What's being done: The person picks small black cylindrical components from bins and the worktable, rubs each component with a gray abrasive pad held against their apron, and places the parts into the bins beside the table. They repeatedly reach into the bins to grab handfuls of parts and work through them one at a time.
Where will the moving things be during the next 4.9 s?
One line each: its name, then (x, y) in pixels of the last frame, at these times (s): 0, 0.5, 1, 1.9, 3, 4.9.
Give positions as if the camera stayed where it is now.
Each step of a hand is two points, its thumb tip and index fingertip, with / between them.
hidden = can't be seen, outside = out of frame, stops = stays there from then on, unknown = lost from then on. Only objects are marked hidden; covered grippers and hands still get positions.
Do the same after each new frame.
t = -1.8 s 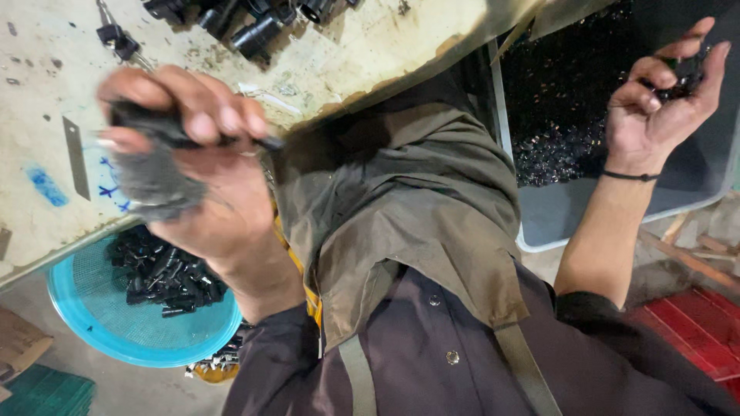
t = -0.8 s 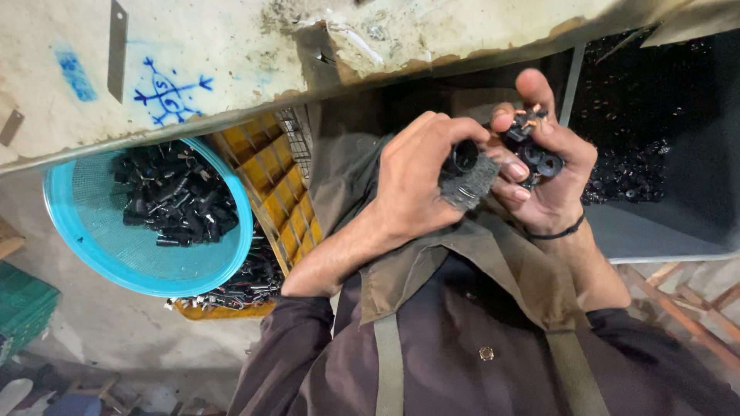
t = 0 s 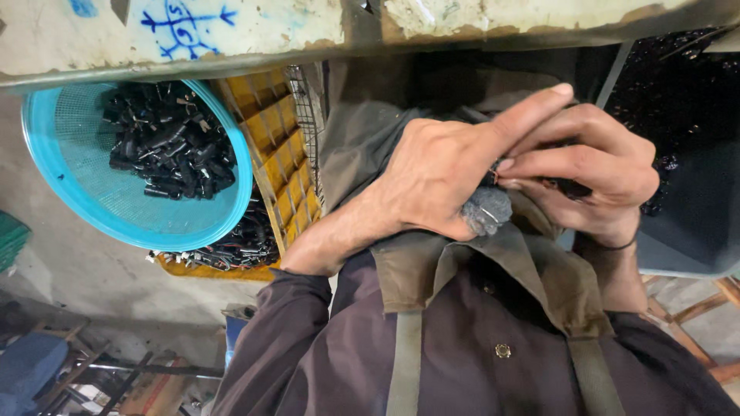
black cylindrical lock housing: hidden hidden hidden (472, 140) (455, 181) hidden
handful of small black switch inserts: (567, 185) (552, 117) (566, 134) (536, 156) hidden (565, 131)
left hand: (487, 213)/(538, 86) (284, 149)/(222, 100) outside (504, 162)/(503, 89) (462, 240)/(484, 89) outside
right hand: (508, 177)/(519, 164) (555, 113)/(553, 67) (607, 103)/(578, 85) (545, 132)/(551, 115) (463, 178)/(472, 162) (585, 108)/(570, 99)

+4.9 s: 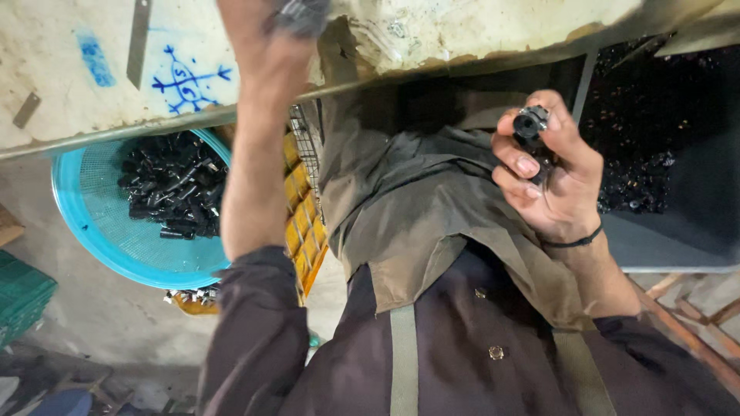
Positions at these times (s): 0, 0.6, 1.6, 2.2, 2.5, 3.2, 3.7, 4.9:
handful of small black switch inserts: (534, 141) hidden (540, 144) (544, 138) (546, 135) (551, 128) (542, 143) hidden
left hand: outside (457, 223)/(505, 93) outside (470, 201)/(470, 107) (405, 216)/(434, 95) outside (471, 144)/(453, 96) (350, 214)/(351, 118)
right hand: (549, 119)/(534, 112) (477, 183)/(477, 165) (581, 109)/(556, 87) (488, 171)/(494, 160) (451, 196)/(445, 180) (578, 116)/(560, 85) (542, 165)/(554, 134) (476, 144)/(459, 134)

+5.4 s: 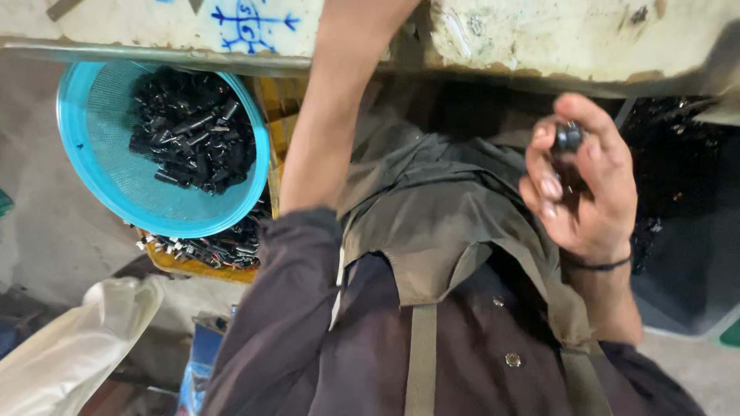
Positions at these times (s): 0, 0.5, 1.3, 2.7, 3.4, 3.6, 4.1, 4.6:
black cylindrical lock housing: hidden hidden hidden (482, 165) (508, 155) (506, 159) hidden hidden
handful of small black switch inserts: (567, 150) (603, 145) hidden (565, 154) hidden hidden hidden (560, 130)
right hand: (600, 161)/(570, 131) (635, 140)/(616, 156) (508, 185)/(512, 166) (600, 149)/(590, 129) (531, 161)/(549, 147) (525, 168)/(536, 156) (500, 179)/(494, 166) (594, 112)/(566, 90)

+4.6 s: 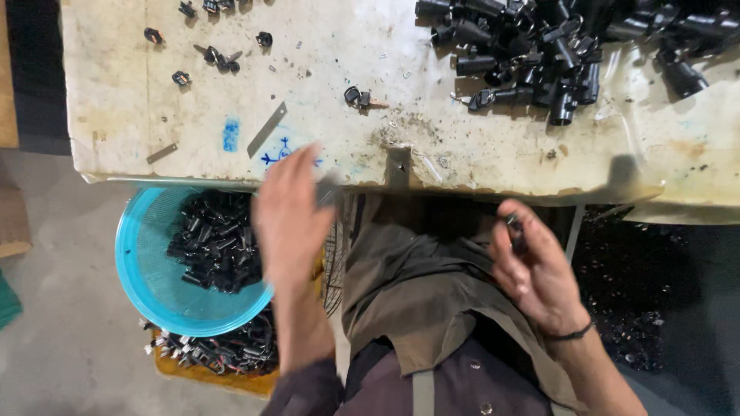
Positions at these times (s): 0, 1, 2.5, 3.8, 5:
black cylindrical lock housing: hidden (476, 246) (447, 263) hidden hidden
black cylindrical lock housing: hidden hidden (411, 13) (385, 117) (468, 270)
handful of small black switch inserts: (515, 233) (526, 252) hidden (515, 249) hidden
left hand: (326, 190)/(313, 144) (482, 260)/(486, 193) (428, 295)/(477, 198) (386, 147)/(397, 129) (465, 293)/(491, 210)
right hand: (535, 220)/(512, 206) (533, 250)/(542, 235) (471, 273)/(462, 265) (539, 249)/(525, 234) (470, 271)/(470, 259)

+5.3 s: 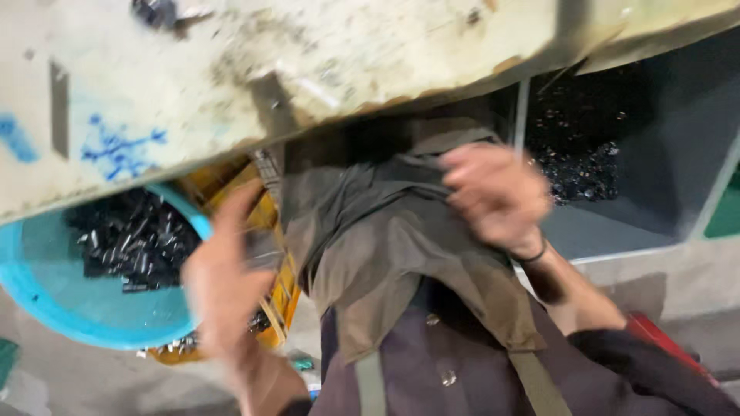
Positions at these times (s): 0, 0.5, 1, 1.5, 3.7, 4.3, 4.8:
black cylindrical lock housing: hidden hidden hidden hidden (213, 88) (404, 206) (59, 290)
handful of small black switch inserts: hidden hidden hidden (563, 147) (460, 148) (495, 114) (527, 81)
left hand: (276, 253)/(248, 198) (314, 117)/(238, 36) outside (287, 103)/(301, 71) (231, 121)/(195, 78) (409, 227)/(411, 126) (213, 251)/(137, 203)
right hand: (472, 173)/(474, 168) (494, 153)/(499, 146) (513, 131)/(502, 133) (591, 137)/(574, 135) (480, 144)/(468, 131) (423, 198)/(422, 187) (540, 111)/(501, 108)

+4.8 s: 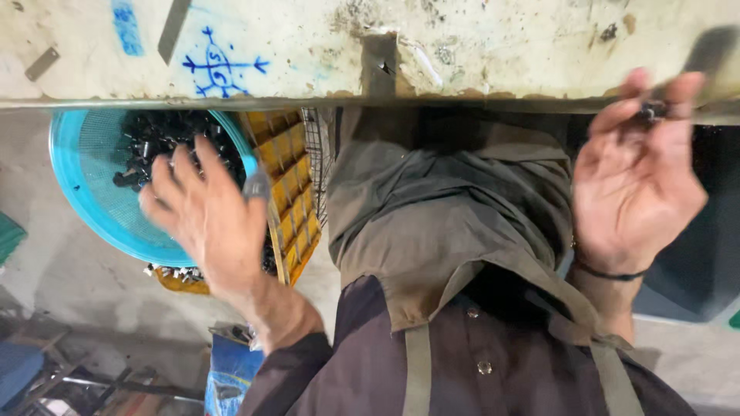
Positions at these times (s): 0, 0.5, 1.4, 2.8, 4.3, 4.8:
handful of small black switch inserts: (651, 112) (581, 176) hidden hidden hidden hidden
right hand: (652, 145)/(612, 132) (621, 184)/(603, 157) (487, 218)/(486, 202) (338, 242)/(324, 240) (606, 186)/(591, 174) outside

